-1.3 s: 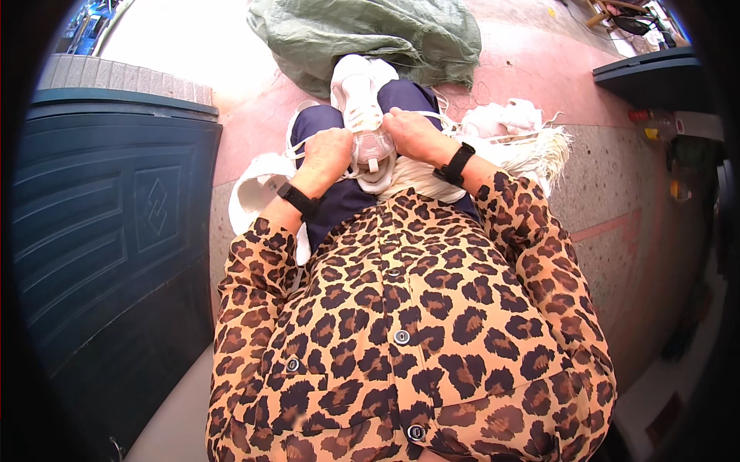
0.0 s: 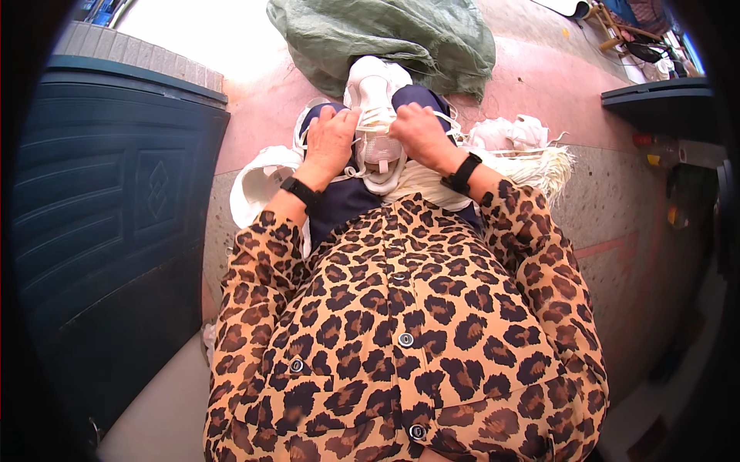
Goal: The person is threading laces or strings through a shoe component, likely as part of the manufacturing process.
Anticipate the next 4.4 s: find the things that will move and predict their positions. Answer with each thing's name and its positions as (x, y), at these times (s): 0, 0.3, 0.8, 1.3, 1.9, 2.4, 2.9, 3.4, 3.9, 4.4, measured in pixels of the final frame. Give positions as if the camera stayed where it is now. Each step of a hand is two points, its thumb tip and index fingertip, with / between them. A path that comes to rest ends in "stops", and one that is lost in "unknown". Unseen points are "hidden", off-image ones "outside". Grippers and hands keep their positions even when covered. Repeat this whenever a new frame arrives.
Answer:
flat cream shoelace: (379, 126) (409, 127) (370, 132) (378, 116) (406, 93) (398, 78) (391, 134) (382, 136) (383, 134) (377, 133)
left hand: (349, 128)/(357, 114) (349, 133)/(348, 135) (354, 136)/(349, 140) (331, 121)/(329, 121) (407, 122)/(414, 106) (404, 109)/(409, 112) (279, 111)/(285, 109) (348, 147)/(345, 148) (358, 150)/(357, 145) (363, 151)/(353, 154)
right hand: (399, 137)/(398, 137) (546, 58)/(530, 56) (379, 145)/(373, 149) (434, 86)/(431, 99) (496, 25)/(462, 23) outside (423, 134)/(420, 135) (414, 144)/(415, 145) (410, 146)/(413, 147) (403, 149)/(405, 149)

